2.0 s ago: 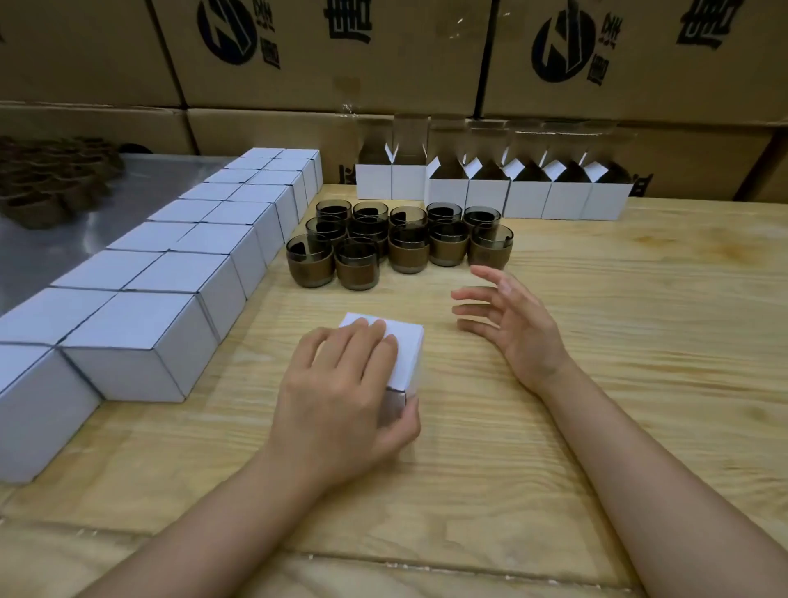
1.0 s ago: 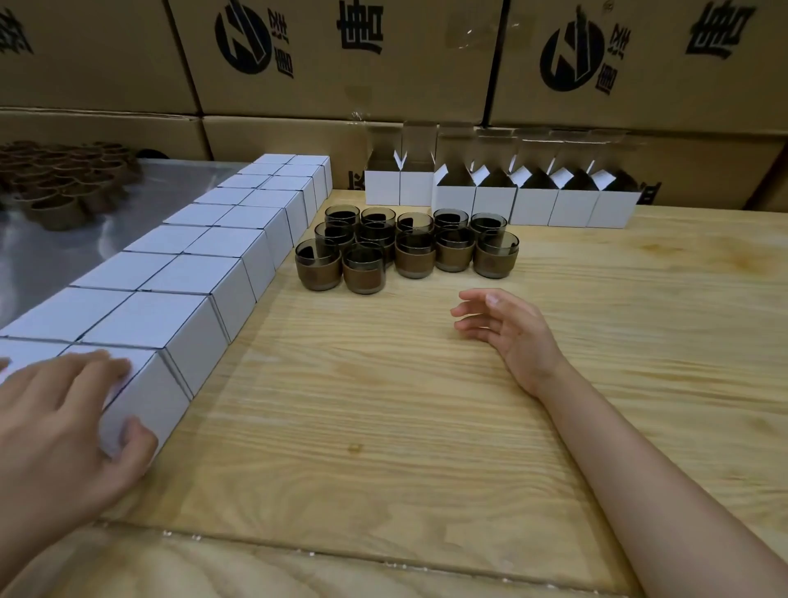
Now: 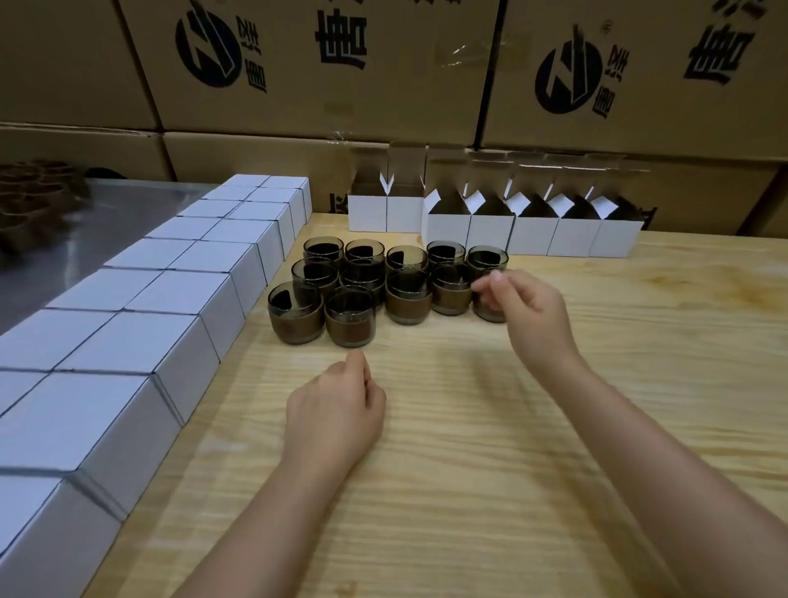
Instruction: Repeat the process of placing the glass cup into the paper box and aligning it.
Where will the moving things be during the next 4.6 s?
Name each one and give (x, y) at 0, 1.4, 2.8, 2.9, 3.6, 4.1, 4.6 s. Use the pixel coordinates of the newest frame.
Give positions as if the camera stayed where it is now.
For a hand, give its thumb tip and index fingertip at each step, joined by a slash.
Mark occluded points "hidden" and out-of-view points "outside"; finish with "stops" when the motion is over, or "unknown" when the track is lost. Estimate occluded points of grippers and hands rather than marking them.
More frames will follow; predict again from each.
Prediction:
white paper box: (446, 222) (443, 288) (450, 394) (450, 393) (455, 396) (460, 390) (453, 390)
left hand: (371, 371)/(365, 376) (367, 359)/(359, 374) (443, 427)/(425, 316) (445, 429)/(420, 310) (412, 375)/(409, 339) (452, 420)/(436, 333) (444, 420)/(420, 354)
right hand: (494, 274)/(472, 288) (442, 301)/(451, 302) (503, 364)/(466, 314) (504, 363)/(467, 316) (487, 351)/(469, 325) (494, 317)/(488, 292) (335, 327)/(356, 327)

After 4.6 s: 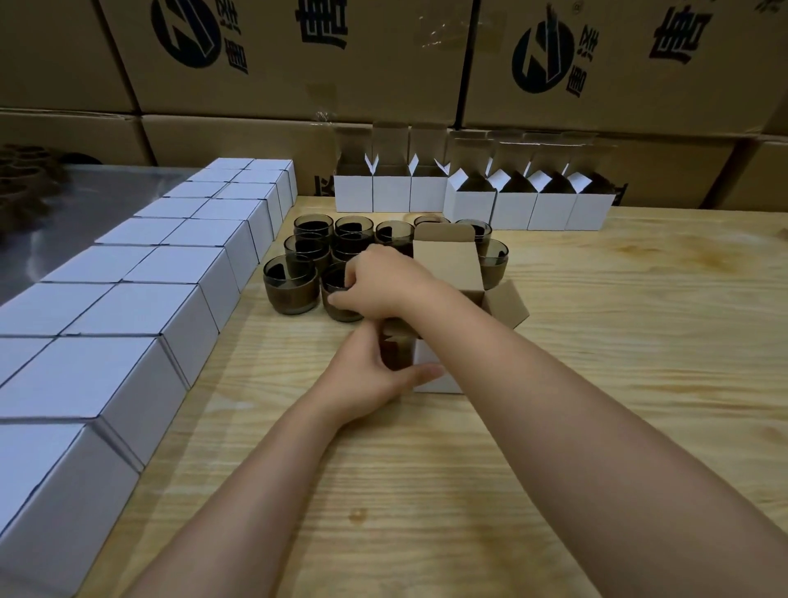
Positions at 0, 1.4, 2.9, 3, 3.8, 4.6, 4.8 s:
white paper box: (446, 345) (456, 348) (455, 346) (456, 347) (453, 344) (436, 332) (416, 327)
smoked glass cup with brown sleeve: (341, 293) (450, 314) hidden hidden hidden hidden hidden
left hand: (440, 368)/(415, 313) (450, 375)/(428, 290) (447, 372)/(435, 299) (448, 370)/(435, 298) (445, 372)/(415, 305) (428, 337)/(416, 310) (452, 352)/(384, 295)
right hand: (331, 294)/(351, 294) (456, 326)/(411, 293) (490, 303)/(471, 288) (492, 304)/(471, 290) (470, 332)/(473, 308) (468, 321)/(456, 297) (473, 307)/(466, 273)

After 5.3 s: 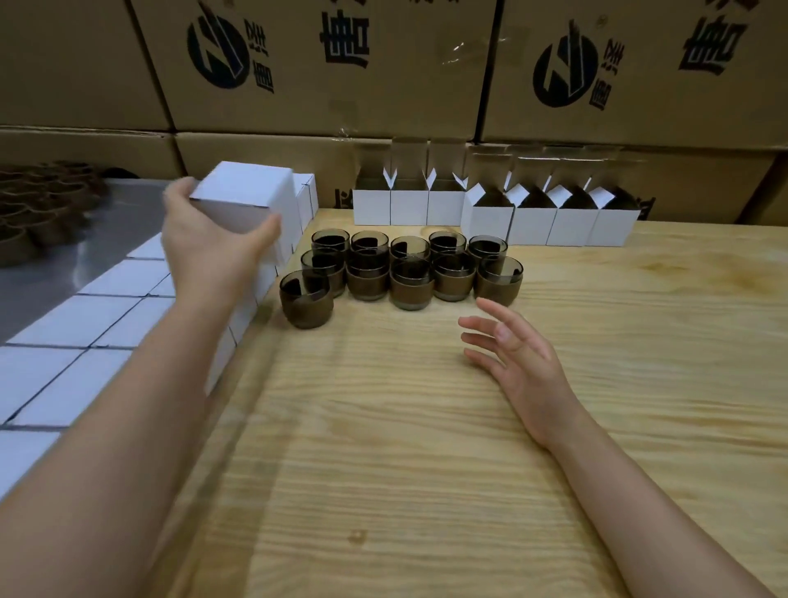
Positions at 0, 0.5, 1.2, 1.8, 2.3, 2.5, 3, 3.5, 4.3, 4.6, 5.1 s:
white paper box: (249, 207) (216, 218) stops
white paper box: (486, 216) (486, 216) (486, 216) (486, 215) (485, 196) (498, 159) (440, 335) (447, 348) (450, 362) (458, 358) (460, 355)
left hand: (274, 211)/(194, 178) (230, 208)/(160, 183) (389, 332)/(399, 324) (402, 332)/(403, 337) (403, 333)/(404, 338) (424, 325)/(406, 311) (436, 313)/(417, 273) (445, 329)/(429, 284) (434, 325)/(457, 288) (415, 315)/(418, 286) (366, 290)/(376, 272)
right hand: (491, 328)/(472, 304) (494, 332)/(466, 314) (483, 333)/(466, 321) (504, 189)/(490, 211) (495, 174)/(491, 194) (519, 139)/(503, 174) (463, 315)/(460, 347) (498, 309)/(483, 302) (479, 331)/(461, 294) (490, 331)/(467, 298) (494, 332)/(471, 296)

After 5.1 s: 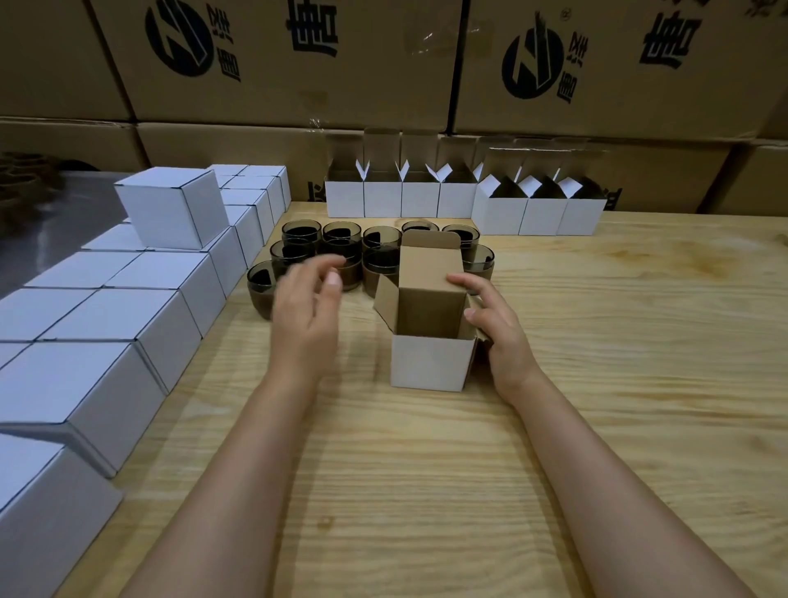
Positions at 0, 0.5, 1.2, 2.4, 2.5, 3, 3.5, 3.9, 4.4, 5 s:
smoked glass cup with brown sleeve: (264, 290) (287, 300) (433, 274) (429, 321) (429, 321) (429, 321) hidden hidden hidden hidden
left hand: (334, 276)/(345, 259) (290, 293)/(289, 292) (453, 252)/(440, 270) (372, 236)/(396, 226) (350, 259)/(353, 232) (401, 303)/(409, 280) (401, 298)/(403, 277) (395, 291)/(403, 284) (395, 277)/(406, 287) (427, 309)/(417, 303)
right hand: (464, 316)/(441, 282) (463, 316)/(440, 281) (457, 314)/(438, 282) (463, 305)/(436, 280) (467, 305)/(437, 277) (496, 285)/(471, 258) (441, 293)/(436, 273) (450, 318)/(435, 283) (437, 331)/(443, 311) (446, 319)/(436, 281)

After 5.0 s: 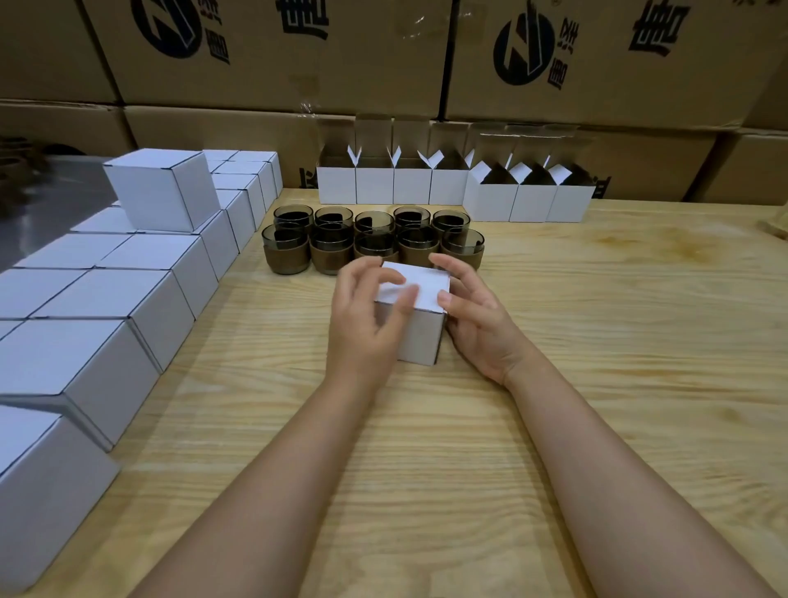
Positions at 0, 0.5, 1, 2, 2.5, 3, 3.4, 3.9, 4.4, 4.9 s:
white paper box: (412, 313) (348, 264) (141, 222) (124, 222) stops
white paper box: (490, 195) (490, 195) (490, 195) (490, 195) (490, 195) (484, 195) (517, 153) (405, 288) (395, 312) (397, 320)
left hand: (417, 287)/(407, 282) (361, 267)/(336, 245) (160, 202)/(118, 180) (345, 303)/(348, 307) (355, 307)/(345, 323) (360, 312)/(343, 324) (356, 305)/(344, 321) (376, 281)/(361, 231) (384, 294)/(373, 254) (375, 293)/(380, 257)
right hand: (435, 298)/(426, 262) (442, 282)/(420, 263) (444, 287)/(418, 267) (442, 292)/(417, 272) (512, 214)/(496, 216) (498, 198)/(495, 190) (532, 157)/(523, 162) (418, 283)/(414, 285) (425, 287)/(415, 278) (447, 298)/(426, 248)

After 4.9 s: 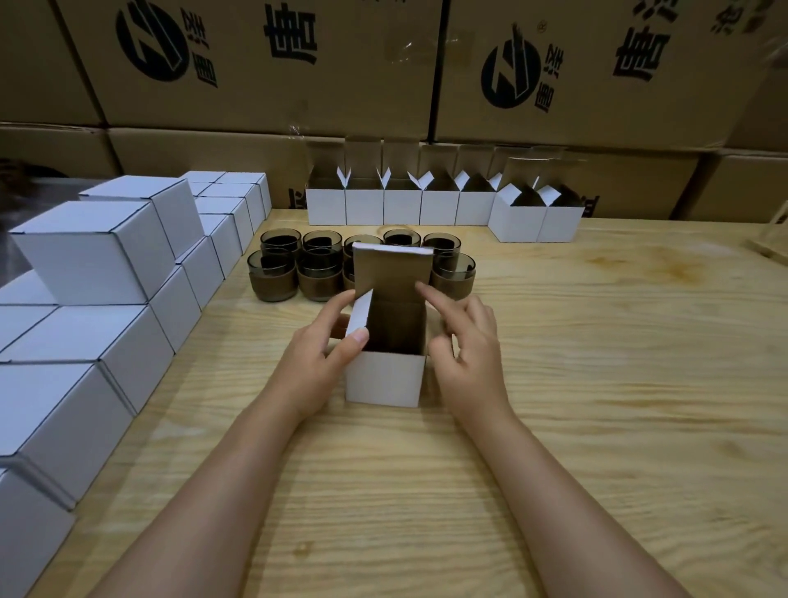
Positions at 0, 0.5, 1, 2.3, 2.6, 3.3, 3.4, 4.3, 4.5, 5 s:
smoked glass cup with brown sleeve: (453, 276) (453, 276) (453, 276) (473, 291) (425, 267) (385, 326) (386, 326) (389, 326) hidden hidden
left hand: (364, 327)/(369, 288) (346, 319)/(355, 267) (372, 344)/(358, 296) (375, 339)/(361, 291) (377, 339)/(362, 291) (380, 340)/(364, 295) (382, 340)/(365, 295) (385, 335)/(355, 290) (394, 329)/(394, 310) (402, 336)/(364, 304)
right hand: (439, 331)/(416, 279) (443, 333)/(416, 289) (432, 315)/(411, 288) (458, 274)/(469, 289) (417, 241)/(430, 231) (367, 334)/(365, 302) (366, 336)/(364, 304) (409, 320)/(400, 273) (410, 316)/(402, 278) (411, 320)/(409, 297)

